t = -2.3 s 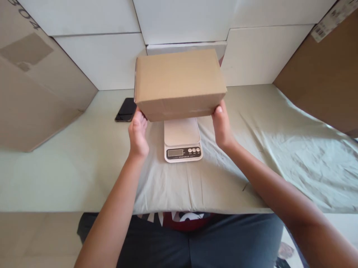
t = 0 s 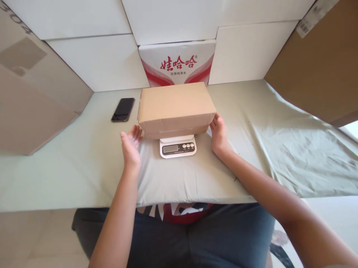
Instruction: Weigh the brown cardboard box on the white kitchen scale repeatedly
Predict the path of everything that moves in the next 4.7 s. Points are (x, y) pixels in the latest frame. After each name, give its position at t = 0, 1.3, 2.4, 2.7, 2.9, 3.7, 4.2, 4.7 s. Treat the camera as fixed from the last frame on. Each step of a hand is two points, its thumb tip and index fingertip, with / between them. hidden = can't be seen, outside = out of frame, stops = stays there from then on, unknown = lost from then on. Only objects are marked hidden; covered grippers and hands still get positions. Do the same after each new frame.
brown cardboard box: (176, 110) (176, 110) (178, 111) (177, 99) (173, 87) (174, 95) stops
left hand: (119, 130)/(137, 123) (132, 126)/(127, 147) (138, 131)/(144, 123) (141, 119)/(147, 112) (150, 105)/(153, 100) (156, 111)/(157, 104) (156, 110)/(155, 101) (153, 110)/(152, 101)
right hand: (217, 117)/(211, 109) (218, 116)/(212, 120) (213, 119)/(204, 107) (212, 112)/(205, 97) (202, 96)/(198, 86) (193, 100)/(193, 94) (193, 102)/(194, 95) (194, 102)/(192, 97)

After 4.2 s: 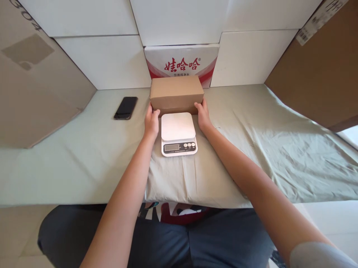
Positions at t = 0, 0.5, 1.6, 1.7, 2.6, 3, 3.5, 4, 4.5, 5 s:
brown cardboard box: (177, 95) (177, 95) (177, 87) (183, 95) (179, 111) stops
left hand: (158, 110)/(158, 100) (156, 109)/(155, 101) (150, 126)/(140, 104) (153, 135)/(142, 113) (149, 138)/(144, 124) (150, 136)/(145, 121) (149, 135)/(142, 119) (149, 133)/(143, 118) (150, 133)/(148, 118) (152, 133)/(148, 118)
right hand: (196, 103)/(196, 96) (197, 103)/(194, 98) (203, 113)/(205, 93) (208, 124)/(210, 103) (203, 130)/(203, 115) (209, 126)/(209, 113) (214, 124)/(211, 114) (218, 122)/(215, 114) (217, 122)/(212, 113) (210, 122)/(203, 113)

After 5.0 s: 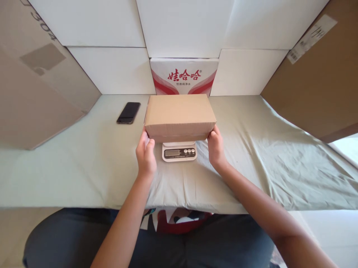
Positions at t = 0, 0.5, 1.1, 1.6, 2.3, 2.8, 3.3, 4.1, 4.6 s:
brown cardboard box: (180, 118) (182, 87) (176, 102) (177, 103) (177, 103) (179, 96) (185, 112) (181, 118) (182, 118)
left hand: (154, 138)/(150, 124) (160, 107)/(159, 95) (159, 119)/(159, 106) (157, 118)/(149, 106) (159, 119)/(159, 107) (155, 115)/(153, 103) (148, 138)/(151, 129) (145, 138)/(146, 134) (135, 141)/(132, 129)
right hand: (210, 130)/(203, 121) (202, 110)/(205, 99) (196, 114)/(197, 106) (201, 110)/(205, 104) (196, 109)/(194, 104) (198, 106)/(199, 96) (211, 133)/(211, 117) (208, 138)/(210, 123) (222, 130)/(221, 116)

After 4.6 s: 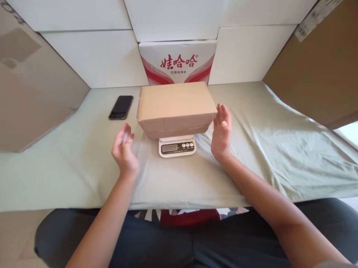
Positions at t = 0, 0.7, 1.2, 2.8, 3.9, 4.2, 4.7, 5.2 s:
brown cardboard box: (177, 110) (177, 110) (177, 110) (171, 93) (164, 84) (174, 101) (176, 109) (176, 110)
left hand: (128, 137)/(124, 125) (139, 141)/(131, 121) (145, 141)/(137, 120) (148, 106)/(146, 97) (134, 110)/(132, 97) (142, 143)/(135, 125) (144, 144)/(139, 131) (144, 143)/(137, 127)
right hand: (222, 121)/(220, 105) (212, 122)/(206, 110) (209, 122)/(202, 111) unknown

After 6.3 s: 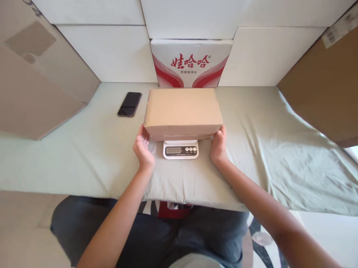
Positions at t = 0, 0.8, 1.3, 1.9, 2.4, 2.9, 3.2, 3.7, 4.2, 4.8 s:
brown cardboard box: (183, 115) (184, 116) (184, 116) (181, 113) (181, 114) (183, 114) (183, 114) (184, 115) (182, 102) (181, 93)
left hand: (137, 134)/(144, 124) (144, 134)/(153, 129) (142, 132)/(151, 124) (139, 127)/(146, 119) (144, 128)/(150, 119) unknown
right hand: (215, 130)/(214, 120) (215, 130)/(211, 125) (217, 129)/(211, 122) (219, 122)/(213, 119) (220, 123)/(214, 118) (227, 124)/(220, 116) (234, 114)/(224, 106) (223, 124)/(215, 113) (215, 120)/(207, 106) (207, 101)/(204, 98)

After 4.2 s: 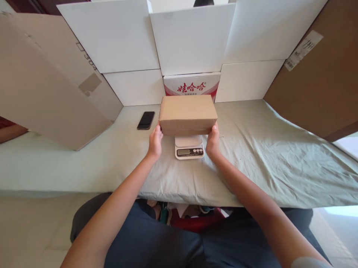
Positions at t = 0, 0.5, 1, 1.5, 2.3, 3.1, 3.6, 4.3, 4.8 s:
brown cardboard box: (188, 115) (186, 110) (186, 112) (185, 112) (191, 120) (190, 124) stops
left hand: (156, 125)/(164, 119) (160, 114)/(168, 111) (161, 117)/(166, 114) (160, 119)/(164, 115) (159, 136)/(165, 128) (161, 139)/(162, 132) (159, 139)/(161, 131) (154, 139)/(160, 131) (160, 139)/(164, 132)
right hand: (215, 124)/(207, 115) (207, 113)/(205, 112) (206, 112)/(204, 112) (204, 114)/(199, 110) (213, 132)/(211, 120) (211, 135)/(211, 123) (212, 135)/(214, 122) (219, 131)/(217, 122) (215, 132)/(211, 123)

